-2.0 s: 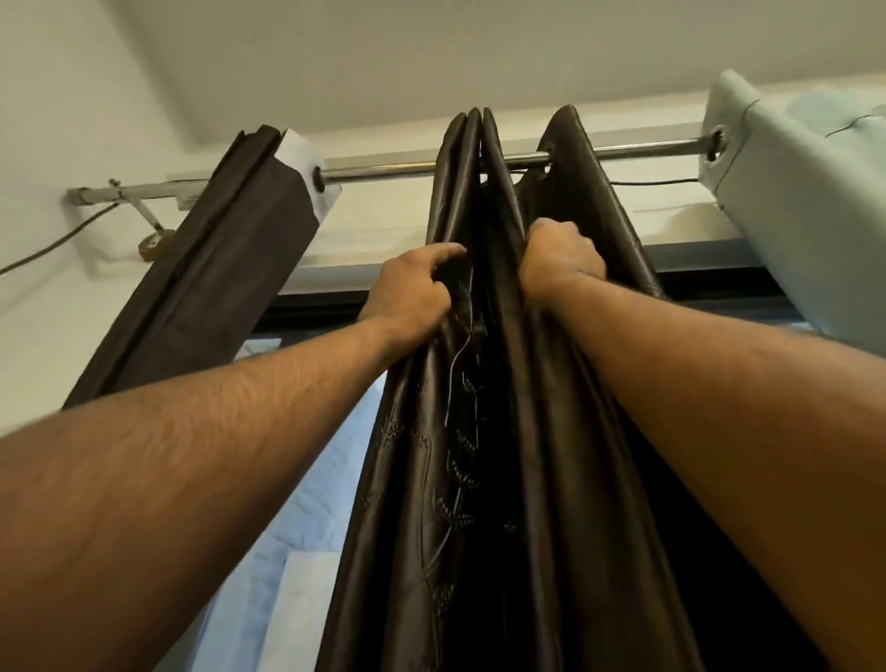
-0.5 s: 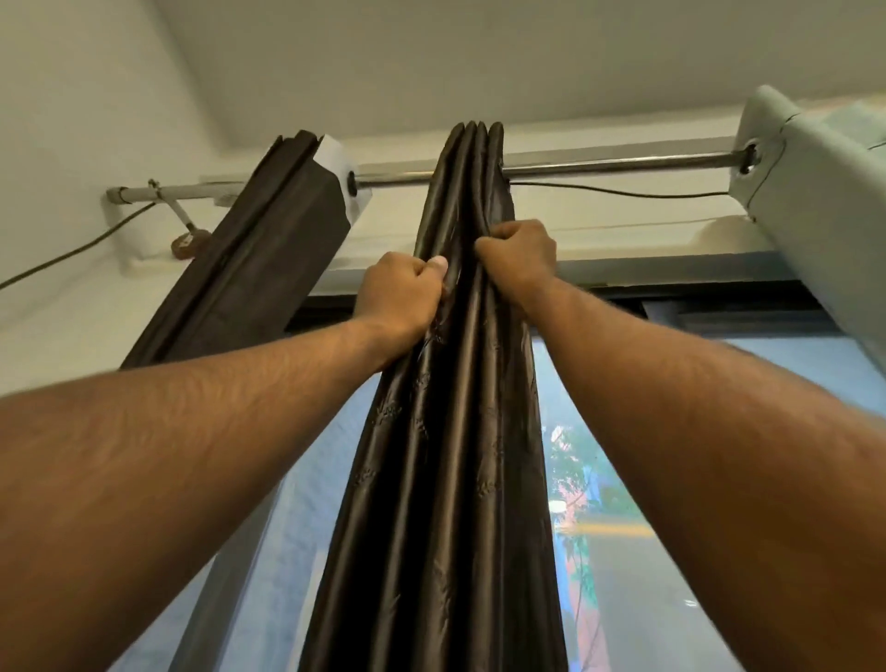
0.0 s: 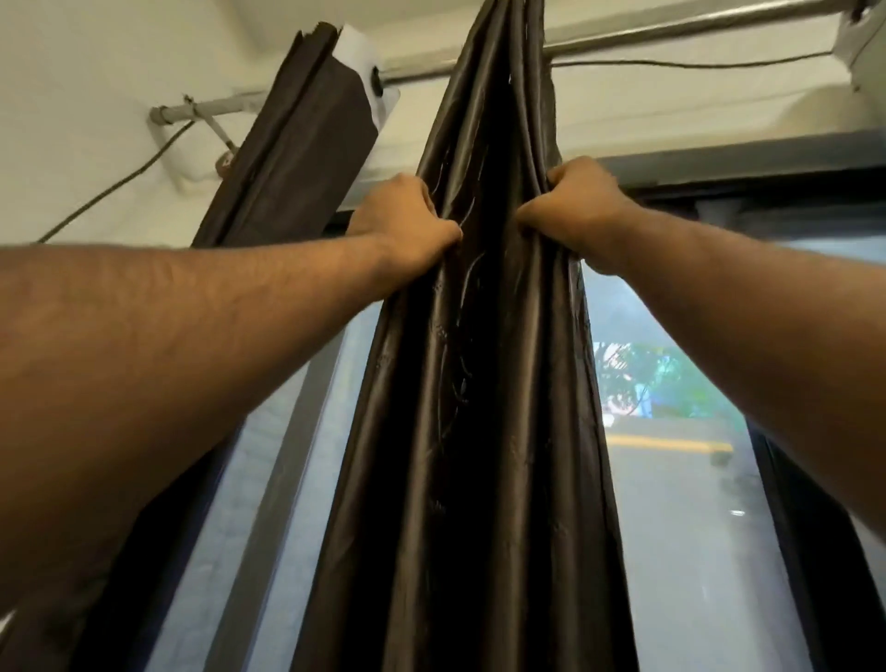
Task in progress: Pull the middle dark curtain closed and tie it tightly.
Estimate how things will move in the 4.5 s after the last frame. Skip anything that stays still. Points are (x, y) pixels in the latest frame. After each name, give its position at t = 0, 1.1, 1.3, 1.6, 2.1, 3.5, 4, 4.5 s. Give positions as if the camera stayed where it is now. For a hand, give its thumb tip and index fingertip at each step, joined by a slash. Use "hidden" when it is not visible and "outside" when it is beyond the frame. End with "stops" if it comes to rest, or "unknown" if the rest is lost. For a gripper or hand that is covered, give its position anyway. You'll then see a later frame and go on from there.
dark brown curtain: (478, 360) (458, 354) (440, 323) (444, 322) (478, 306) (547, 261) (550, 327) (512, 431)
left hand: (463, 221)/(439, 216) (457, 376)/(428, 420) (418, 329)/(447, 374) (418, 249)/(437, 283) (452, 155)/(478, 195) unknown
right hand: (514, 219)/(528, 206) (470, 415)/(449, 412) (433, 428)/(393, 393) (436, 419)/(396, 386) (513, 218)/(502, 287) (549, 75)/(516, 104) (580, 244)/(519, 254) (582, 439)/(534, 427)

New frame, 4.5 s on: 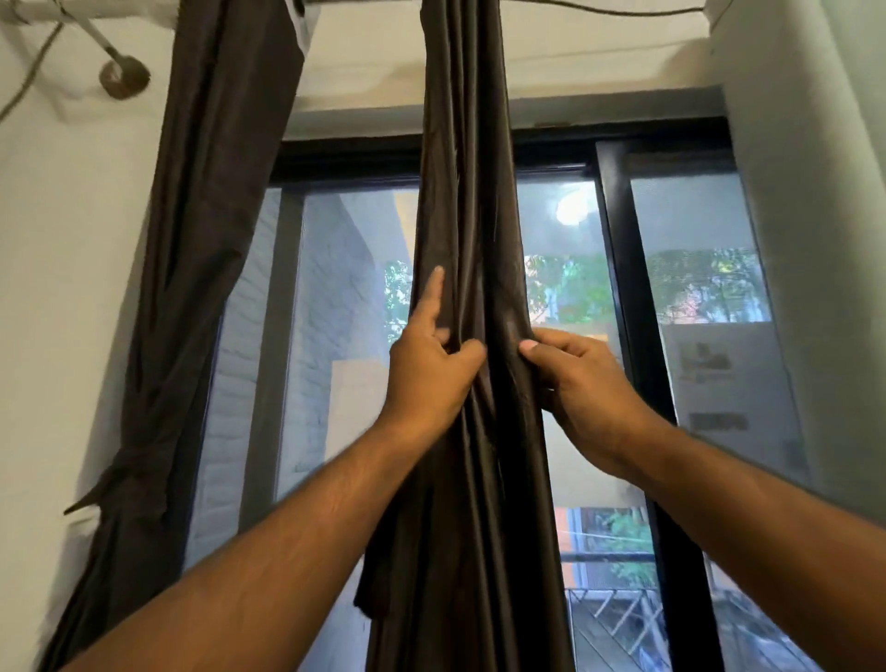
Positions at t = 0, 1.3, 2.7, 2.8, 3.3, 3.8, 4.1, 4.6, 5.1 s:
dark brown curtain: (478, 346) (460, 422) (446, 453) (422, 437) (470, 468) (475, 486) (476, 486) (453, 467) (460, 463)
dark brown fabric tieback: (371, 582) (371, 582) hidden hidden hidden hidden (385, 512) (450, 562) (511, 608)
left hand: (478, 337)/(455, 257) (415, 399)/(429, 360) (354, 457)/(369, 421) (288, 448)/(286, 383) (436, 461)/(432, 438) (434, 473)/(437, 469) (458, 484)/(473, 482) (413, 463)/(432, 447) (476, 491)/(478, 477)
right hand: (519, 347)/(491, 343) (481, 391)/(480, 400) (511, 408)/(507, 415) (537, 405)/(530, 411) (459, 405)/(458, 413) (471, 414)/(467, 420) (455, 413)/(453, 417) (466, 431)/(474, 396) (461, 520)/(441, 485)

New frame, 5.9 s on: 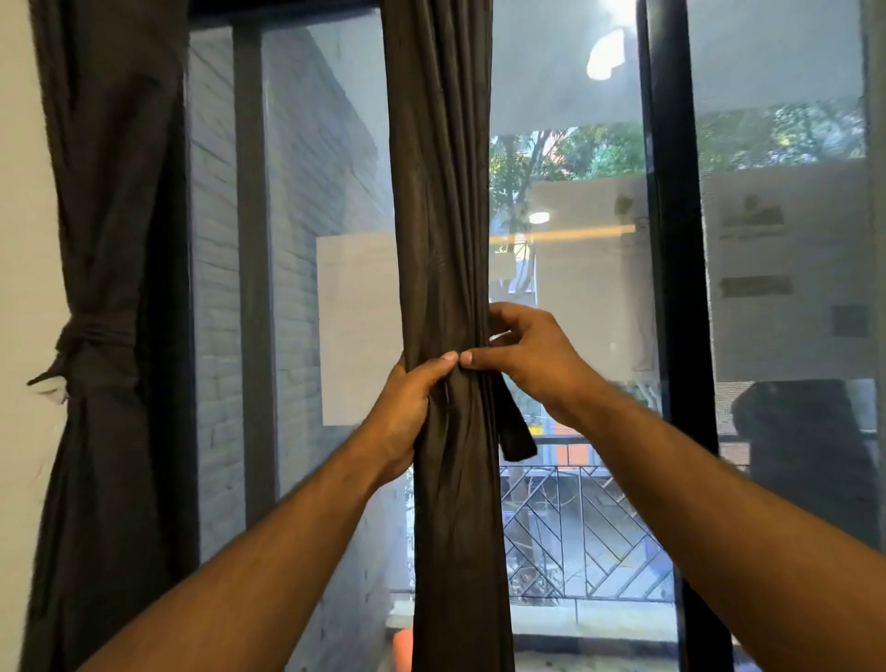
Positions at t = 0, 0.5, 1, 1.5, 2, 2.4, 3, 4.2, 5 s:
dark brown curtain: (448, 333) (452, 344) (465, 322) (459, 342) (421, 348) (436, 356) (459, 351) outside outside
dark brown fabric tieback: (512, 423) (327, 318) (424, 344) (460, 328) (425, 339) (399, 341) (406, 328) (422, 345) (383, 325)
left hand: (454, 354)/(465, 344) (390, 318)/(373, 294) (442, 361)/(461, 331) (460, 339)/(466, 333) (423, 310)/(433, 303) (421, 311)/(438, 303) (403, 288)/(396, 264) (433, 357)/(413, 357) (368, 343)/(348, 346)
right hand: (464, 362)/(460, 319) (446, 350)/(441, 303) (459, 341)/(461, 325) (454, 373)/(445, 327) (446, 359)/(435, 343) (401, 323)/(390, 312) (418, 310)/(415, 294) (457, 342)/(431, 344) (482, 314)/(469, 300)

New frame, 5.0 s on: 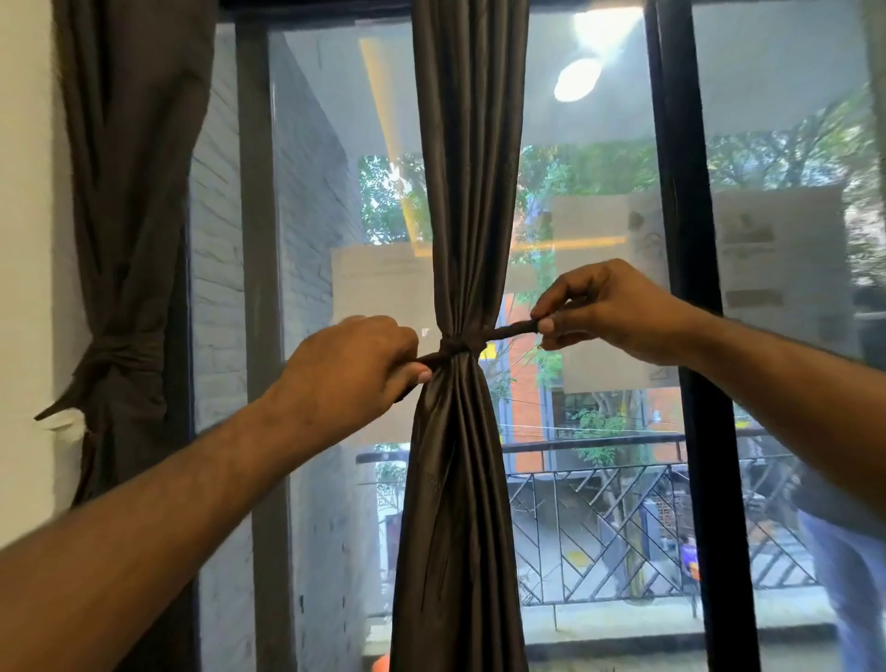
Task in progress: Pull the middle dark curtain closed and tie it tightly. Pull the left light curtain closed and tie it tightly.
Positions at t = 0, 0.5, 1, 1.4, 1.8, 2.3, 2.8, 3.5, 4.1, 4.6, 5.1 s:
dark brown fabric tieback: (464, 344) (578, 337) (578, 337) hidden hidden hidden hidden hidden hidden hidden hidden
pale green curtain: hidden outside outside outside (851, 123) (815, 87) outside outside (879, 73) outside (750, 53)
left hand: (437, 362)/(410, 366) (662, 133)/(637, 124) outside outside outside outside outside outside outside outside outside
right hand: (544, 330)/(531, 316) (682, 254)/(634, 224) outside outside outside outside outside outside outside outside outside

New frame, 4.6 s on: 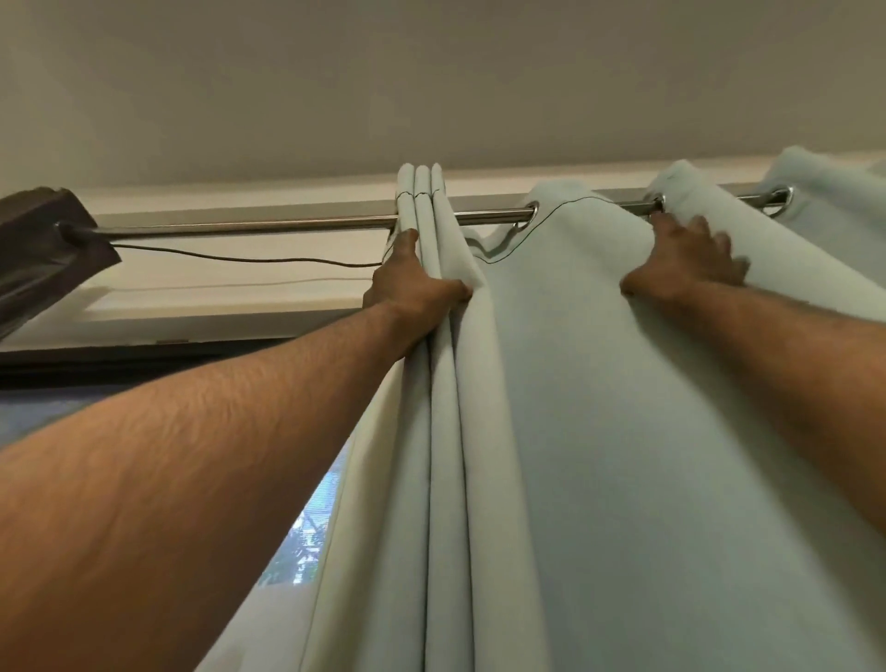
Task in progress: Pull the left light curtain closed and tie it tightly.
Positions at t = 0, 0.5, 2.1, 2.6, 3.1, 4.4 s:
pale green curtain: (540, 423) (331, 419) hidden hidden (409, 433) outside
left hand: (473, 284)/(419, 231) (334, 229)/(320, 242) unknown
right hand: (627, 281)/(646, 237) (359, 289)/(354, 289) unknown

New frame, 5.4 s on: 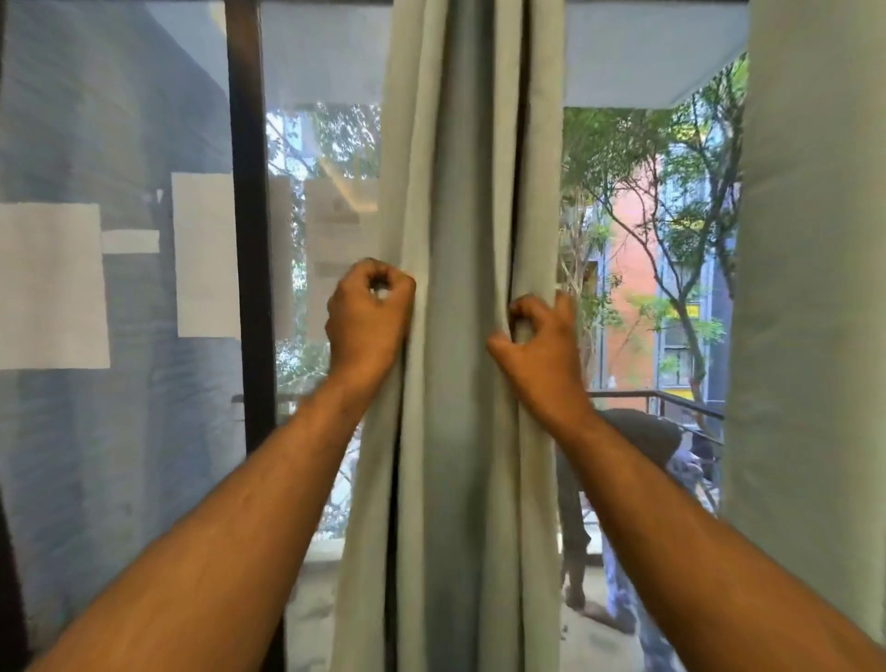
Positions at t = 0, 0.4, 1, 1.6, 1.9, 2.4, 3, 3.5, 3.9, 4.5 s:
pale green curtain: (460, 339) (475, 362) (478, 398) (464, 434) (474, 437) (518, 463) (467, 489) (468, 529) (483, 580) (484, 618)
left hand: (404, 275)/(402, 278) (445, 378)/(440, 389) (464, 412)/(468, 421) (431, 447)/(419, 399) (475, 439)/(454, 416) (409, 443)/(409, 430) (453, 545)/(454, 544) outside/(450, 611) outside/(470, 668) outside
right hand: (494, 332)/(502, 320) (502, 404)/(510, 400) (470, 424)/(481, 453) (486, 451)/(484, 461) (458, 484)/(452, 455) (653, 493)/(684, 448) (456, 581)/(452, 546) (470, 647)/(455, 627) outside outside

